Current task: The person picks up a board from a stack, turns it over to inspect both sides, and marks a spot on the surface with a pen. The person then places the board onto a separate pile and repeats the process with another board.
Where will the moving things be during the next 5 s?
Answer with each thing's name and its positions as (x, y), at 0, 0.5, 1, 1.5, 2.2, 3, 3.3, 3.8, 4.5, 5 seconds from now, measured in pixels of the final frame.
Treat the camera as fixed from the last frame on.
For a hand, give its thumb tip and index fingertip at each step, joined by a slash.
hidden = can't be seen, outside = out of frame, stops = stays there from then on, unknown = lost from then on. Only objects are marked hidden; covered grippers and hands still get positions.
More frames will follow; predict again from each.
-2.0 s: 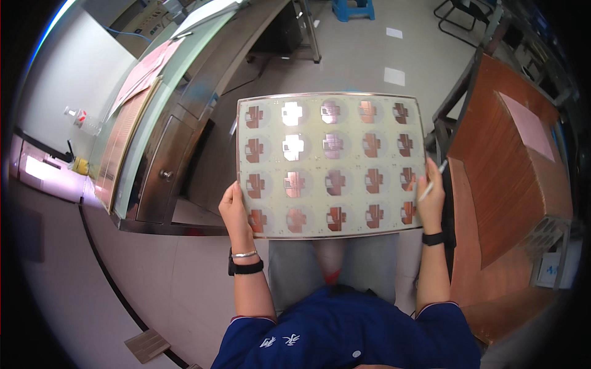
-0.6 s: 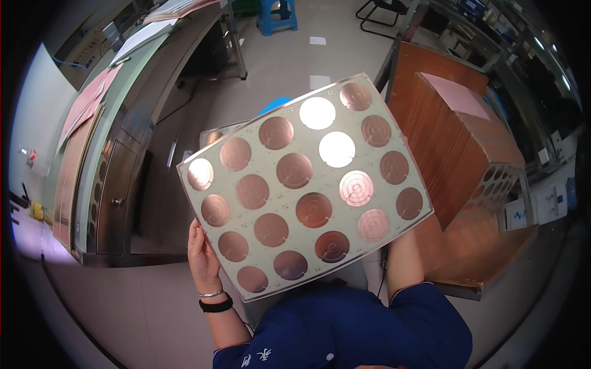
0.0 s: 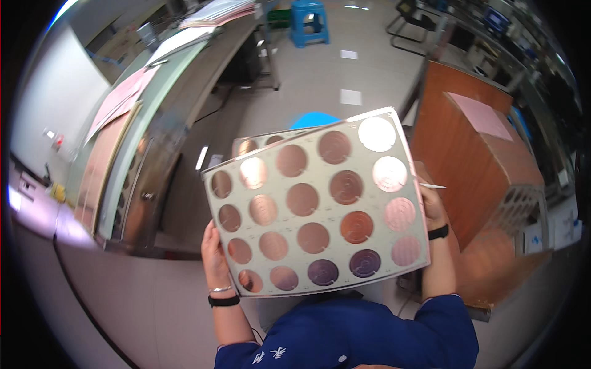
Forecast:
white marking pen: (433, 186) (443, 199) (520, 269) (493, 262) (441, 203) (413, 184) (430, 191) hidden hidden (423, 194)
green circuit board with copper circles: (309, 203) (331, 206) (554, 182) (520, 254) (509, 213) stops
green circuit board with copper circles: (309, 184) (309, 184) (309, 184) (309, 184) (309, 184) (304, 175) (320, 177) (333, 201) (301, 162) (295, 163)
left hand: (215, 228)/(218, 217) (214, 216)/(214, 200) (215, 216)/(217, 205) (214, 214)/(216, 203) (221, 207)/(220, 201) (213, 205)/(219, 201) (212, 207)/(218, 202) (225, 207)/(221, 195) (228, 218)/(245, 199) (230, 209)/(234, 194)
right hand: (416, 183)/(403, 168) (431, 183)/(422, 178) (533, 248)/(534, 235) (502, 257)/(500, 258) (437, 197)/(443, 186) (404, 176)/(402, 168) (421, 176)/(415, 168) (440, 179)/(427, 163) (409, 187)/(396, 175) (430, 185)/(413, 173)

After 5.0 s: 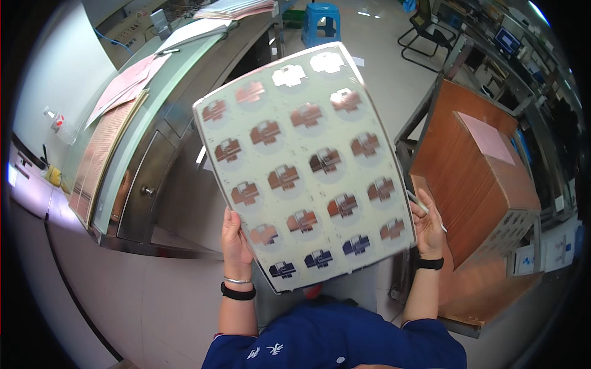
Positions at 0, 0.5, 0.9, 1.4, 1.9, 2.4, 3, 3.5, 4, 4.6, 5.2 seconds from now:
white marking pen: (428, 211) (449, 199) (447, 204) (444, 212) (419, 233) (396, 250) (490, 291) (480, 278) (480, 256) (384, 205) (401, 207)
green circuit board with copper circles: (305, 170) (338, 165) (351, 184) (345, 172) (338, 166) (325, 153) (538, 228) (497, 249) (505, 237) stops
green circuit board with copper circles: hidden hidden hidden hidden hidden hidden (317, 192) (317, 192) (317, 192) (305, 193) (304, 186)
left hand: (235, 212)/(239, 196) (236, 202)/(235, 186) (253, 192)/(249, 175) (255, 204)/(257, 186) (252, 206)/(252, 189) (242, 201)/(240, 183) (237, 213)/(240, 200) (222, 213)/(225, 201) (220, 219)/(222, 209) (228, 206)/(230, 202) (216, 207)/(220, 201)
right hand: (435, 203)/(420, 190) (440, 178)/(432, 166) (440, 179)/(425, 167) (446, 176)/(409, 170) (426, 195)/(401, 185) (381, 237)/(373, 222) (505, 273)/(507, 263) (483, 271)/(491, 270) (478, 242)/(488, 240) (383, 202)/(387, 188) (394, 196)/(397, 183)

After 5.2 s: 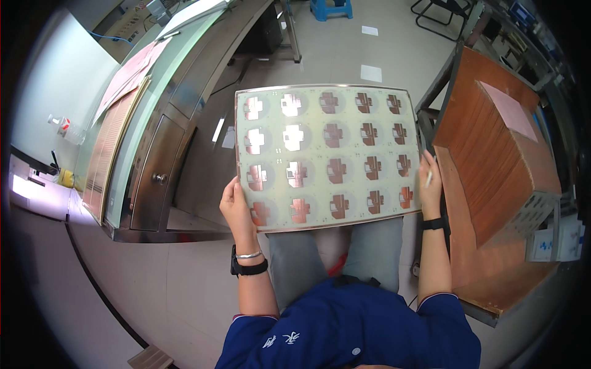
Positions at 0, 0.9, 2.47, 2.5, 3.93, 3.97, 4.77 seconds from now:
white marking pen: (429, 177) (469, 189) (442, 222) (447, 220) (465, 220) (465, 220) (467, 197)
green circuit board with copper circles: (330, 156) (358, 161) (335, 141) (336, 143) (343, 149) (343, 149) (352, 149)
left hand: (237, 184)/(241, 177) (238, 193)/(244, 182) (276, 193)/(277, 171) (275, 192)/(276, 171) (262, 193)/(265, 175) (263, 193)/(266, 175) (273, 204)/(270, 182)
right hand: (422, 166)/(425, 152) (464, 171)/(459, 161) (432, 194)/(424, 187) (438, 192)/(429, 186) (454, 206)/(448, 211) (454, 208)/(448, 212) (453, 174)/(447, 181)

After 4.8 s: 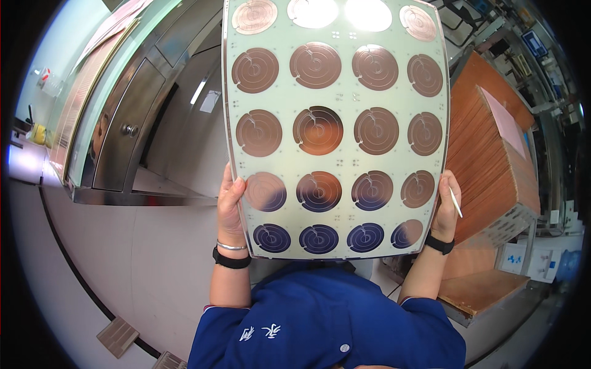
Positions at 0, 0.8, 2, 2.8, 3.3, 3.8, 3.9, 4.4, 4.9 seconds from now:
white marking pen: (455, 202) (465, 194) (496, 129) (473, 167) (468, 166) (430, 208) (419, 218) (458, 238) (474, 254)
green circuit board with copper circles: (340, 127) (371, 104) (405, 210) (348, 135) (364, 108) (331, 75) (334, 76) (455, 114) (543, 272)
green circuit board with copper circles: (217, 172) (217, 172) (217, 172) (217, 172) (217, 172) (217, 172) (217, 172) (217, 172) (315, 137)
left hand: (240, 179)/(240, 153) (240, 189)/(237, 161) (216, 142)/(209, 124) (241, 158)/(245, 128) (233, 161)/(234, 131) (229, 152)/(227, 126) (230, 151)/(228, 125) (252, 151)/(255, 130) (225, 170)/(221, 162)
right hand: (445, 175)/(437, 181) (456, 166)/(442, 161) (488, 140)/(492, 130) (454, 141)/(467, 131) (454, 157)/(465, 147) (439, 193)/(419, 170) (424, 204)/(404, 179) (457, 214)/(455, 195) (514, 278)/(514, 274)

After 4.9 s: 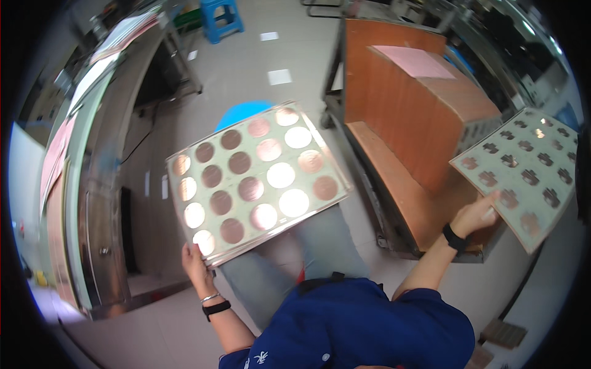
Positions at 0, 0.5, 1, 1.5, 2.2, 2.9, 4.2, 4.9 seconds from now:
white marking pen: (447, 194) (468, 193) (450, 176) (443, 185) (387, 150) (385, 136) (374, 177) (388, 167)
green circuit board with copper circles: (523, 168) (484, 177) (478, 147) stops
green circuit board with copper circles: (251, 180) (252, 180) (249, 183) (251, 181) (241, 174) (258, 176) (234, 155) (255, 173)
left hand: (196, 244)/(191, 239) (182, 242)/(185, 237) (177, 229)/(182, 227) (175, 234)/(179, 230) (168, 240)/(177, 240) (166, 238)/(174, 240) (177, 222)/(179, 203) (183, 224)/(189, 210)
right hand: (498, 191)/(497, 186) (471, 184)/(469, 187) (444, 167)/(455, 159) (437, 174)/(450, 169) (379, 147)/(381, 135) (371, 123)/(362, 115) (371, 168)/(352, 158) (369, 157)/(353, 157)

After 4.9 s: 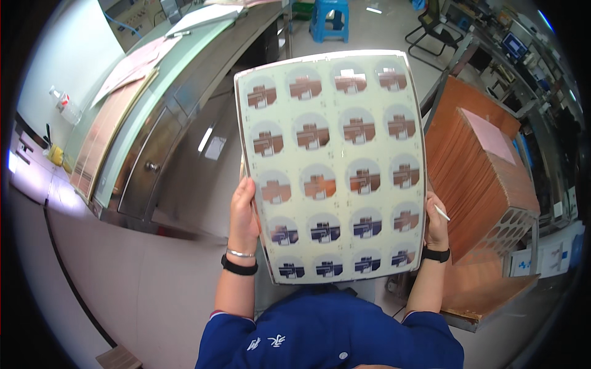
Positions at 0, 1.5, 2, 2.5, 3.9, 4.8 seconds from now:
white marking pen: (441, 212) (450, 183) (439, 180) (440, 188) (461, 191) (451, 197)
green circuit board with copper circles: (334, 169) (346, 176) (345, 165) (344, 156) (332, 177) (337, 192)
left hand: (250, 180)/(262, 170) (261, 187)/(264, 166) (257, 192)/(259, 170) (257, 203)/(257, 178) (209, 208)/(213, 200) (216, 197)/(214, 184)
right hand: (431, 198)/(417, 193) (437, 161)/(422, 145) (429, 173)/(429, 155) (431, 182)/(434, 161) (453, 181)/(449, 179) (440, 186)/(436, 166)

